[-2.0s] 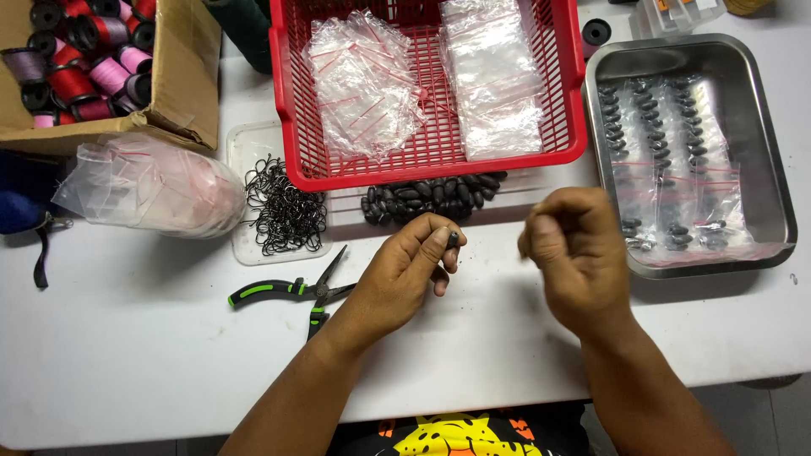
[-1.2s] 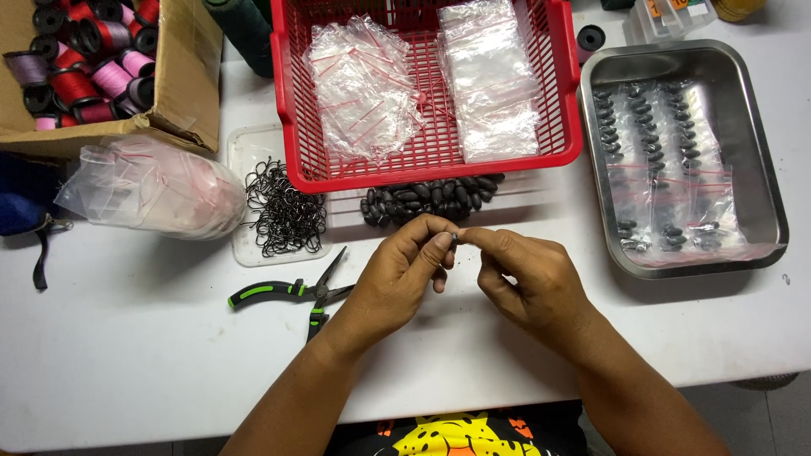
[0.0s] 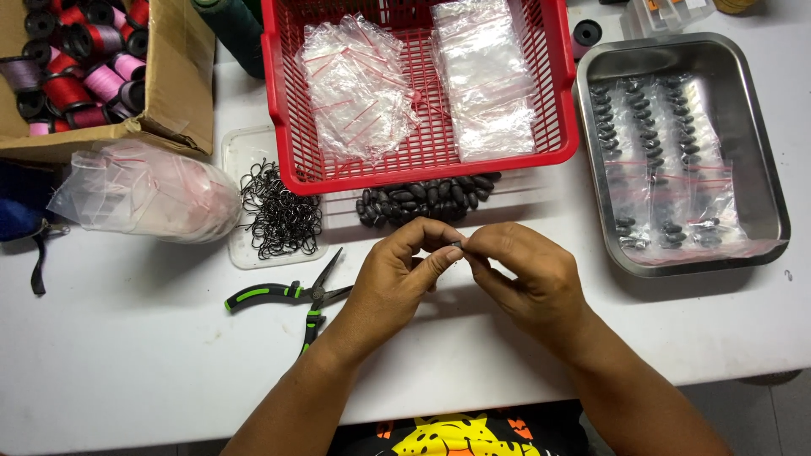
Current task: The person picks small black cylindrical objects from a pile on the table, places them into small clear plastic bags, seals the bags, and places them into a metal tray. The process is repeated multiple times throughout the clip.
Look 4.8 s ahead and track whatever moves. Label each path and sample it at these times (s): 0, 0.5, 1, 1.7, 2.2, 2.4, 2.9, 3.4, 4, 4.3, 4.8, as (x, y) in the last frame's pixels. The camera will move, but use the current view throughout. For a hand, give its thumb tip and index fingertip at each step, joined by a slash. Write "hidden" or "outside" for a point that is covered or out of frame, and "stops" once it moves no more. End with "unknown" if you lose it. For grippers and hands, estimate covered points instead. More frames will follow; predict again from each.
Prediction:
small black oval sinker: (457, 246) (458, 244) (457, 243) (435, 237) (445, 232) (422, 218) (469, 263) (462, 261) (448, 246) stops
thin bent wire: (509, 255) (500, 260) (507, 251) (517, 239) (518, 239) (518, 238) (499, 247) (499, 247) (499, 247) (504, 248) hidden
left hand: (460, 249)/(463, 240) (457, 249)/(460, 235) (452, 246)/(458, 238) (439, 237)/(436, 227) (449, 239)/(449, 222) (423, 221)/(420, 209) (477, 273)/(469, 260) (468, 272)/(459, 258) (459, 251)/(449, 237) (461, 253)/(450, 241) (462, 255)/(455, 244)
right hand: (465, 251)/(457, 242) (476, 237)/(474, 245) (471, 249)/(465, 243) (539, 211)/(534, 230) (467, 245)/(472, 226) (518, 220)/(522, 235) (468, 168)/(474, 165) (370, 117)/(355, 112) (517, 251)/(512, 237) (514, 238)/(511, 224) (549, 236)/(527, 232)

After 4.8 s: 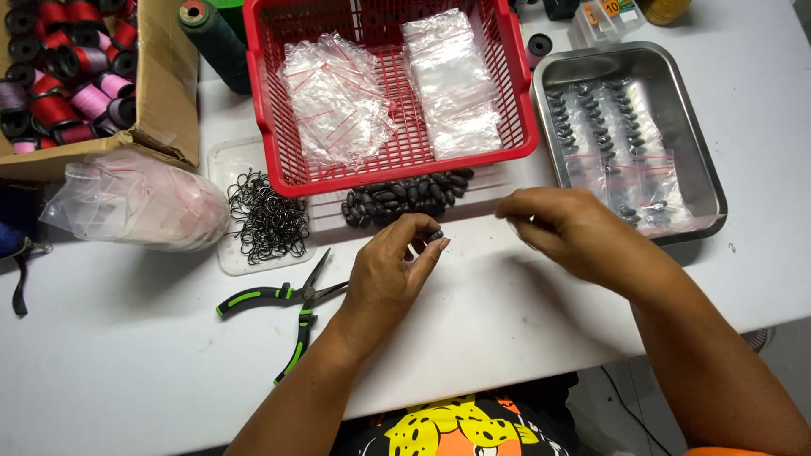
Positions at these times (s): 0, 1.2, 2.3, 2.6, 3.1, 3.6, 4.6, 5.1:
left hand: (443, 240)/(436, 231) (438, 240)/(431, 233) (453, 252)/(445, 244) (453, 254)/(442, 244) (446, 247)/(440, 235) stops
right hand: (519, 218)/(499, 215) (569, 109)/(563, 111) (501, 121)/(493, 118) (380, 127)/(373, 118) (347, 121)/(345, 131) (346, 102)/(351, 106) (347, 145)/(342, 125) (345, 133)/(353, 137)

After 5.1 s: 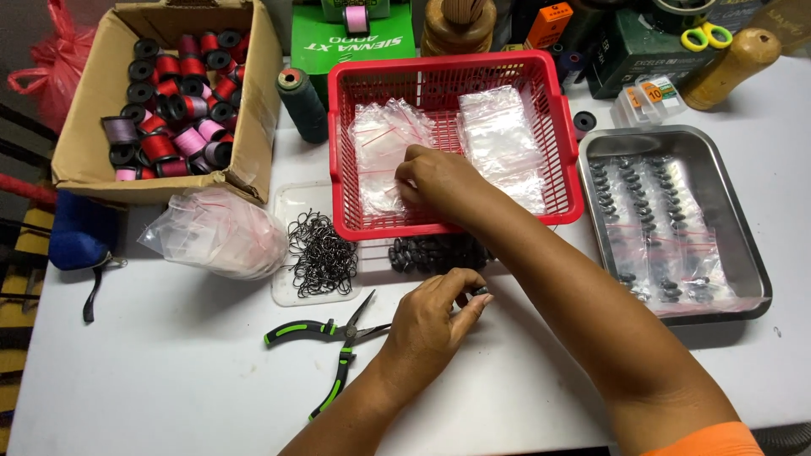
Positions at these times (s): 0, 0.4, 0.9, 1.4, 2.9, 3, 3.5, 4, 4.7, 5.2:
small black oval sinker: (479, 291) (472, 280) (453, 262) (429, 263) (481, 290) (474, 284) (475, 284) (455, 271) stops
small clear zip bag: hidden hidden (487, 226) (488, 250) (513, 261) (509, 257) (503, 255) (496, 253) (560, 237) (533, 238)
left hand: (487, 298)/(481, 289) (479, 284)/(475, 272) (455, 268)/(456, 252) (432, 267)/(430, 253) (494, 295)/(492, 285) (487, 290)/(485, 277) (486, 287)/(486, 275) (459, 276)/(461, 259) stops
right hand: (401, 184)/(406, 188) (430, 137)/(424, 127) (517, 236)/(514, 225) (521, 238)/(511, 242) (552, 225)/(530, 244) (579, 222)/(547, 238) (510, 266)/(510, 254) (519, 261)/(512, 254) (553, 262)/(529, 236) (554, 247)/(523, 231)

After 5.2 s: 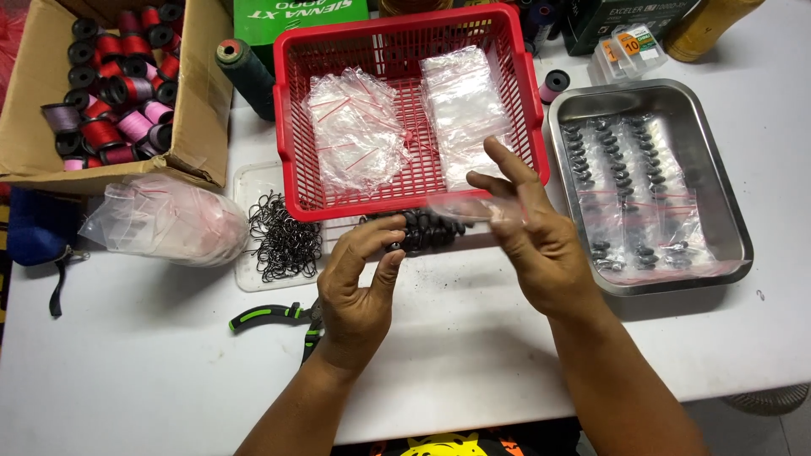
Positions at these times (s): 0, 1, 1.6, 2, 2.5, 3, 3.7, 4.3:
small black oval sinker: (393, 246) (396, 245) (395, 246) (399, 247) (548, 295) (492, 282) (425, 266) (457, 310)
small clear zip bag: (475, 209) (474, 209) (473, 194) (498, 198) (659, 165) (575, 188) (476, 210) (474, 253)
left hand: (400, 253)/(401, 237) (400, 252)/(400, 237) (400, 253)/(400, 236) (404, 255)/(405, 238) (540, 318)/(552, 267) (534, 352)/(480, 204) (373, 275)/(296, 160) (473, 275)/(483, 226)
right hand: (496, 218)/(466, 203) (480, 229)/(461, 206) (514, 227)/(455, 198) (540, 219)/(466, 190) (663, 260)/(632, 140) (619, 300)/(564, 161) (428, 277)/(457, 190) (462, 318)/(447, 293)

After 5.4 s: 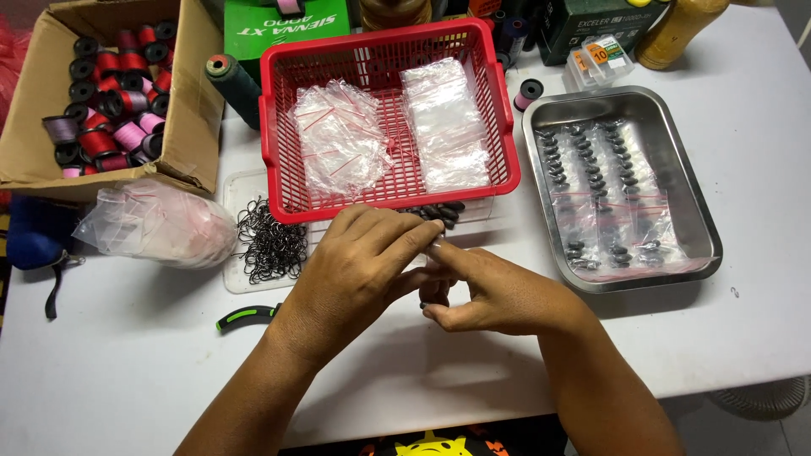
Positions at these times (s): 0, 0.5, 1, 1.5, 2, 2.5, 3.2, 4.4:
small black oval sinker: (424, 305) (432, 291) (486, 182) (467, 146) (427, 172) (397, 199) (388, 270) hidden
small clear zip bag: (431, 247) (364, 234) (387, 224) (397, 236) (397, 238) (392, 242) (392, 246) (412, 195)
left hand: (439, 272)/(439, 227) (391, 247)/(378, 197) (349, 188)/(416, 179) (362, 200)/(427, 204) (371, 210)/(431, 204) (365, 212)/(428, 212) (365, 208)/(430, 211) (398, 220)/(401, 208)
right hand: (431, 312)/(410, 278) (436, 296)/(401, 236) (492, 197)/(478, 152) (468, 168)/(467, 130) (434, 188)/(430, 162) (406, 206)/(406, 199) (393, 228)/(397, 220) (416, 188)/(416, 176)

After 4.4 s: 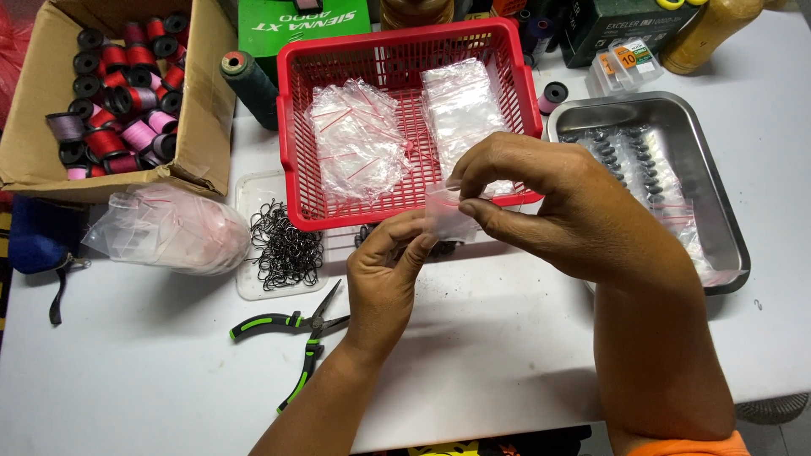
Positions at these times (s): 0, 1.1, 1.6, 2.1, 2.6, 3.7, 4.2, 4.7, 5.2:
small clear zip bag: (450, 213) (449, 211) (449, 213) (440, 218) (425, 219) (437, 220) (435, 220) stops
left hand: (430, 236)/(433, 223) (425, 232)/(430, 230) (436, 235)/(440, 229) (440, 241)/(434, 215) (423, 231)/(430, 221) (429, 226)/(433, 219) (425, 225)/(430, 220) stops
right hand: (460, 209)/(460, 196) (457, 210)/(457, 197) (456, 213)/(452, 197) (446, 216)/(450, 209) (443, 218)/(430, 160) (447, 222)/(439, 221) (447, 219)/(440, 221) (445, 223)/(438, 222) (449, 226)/(442, 223)

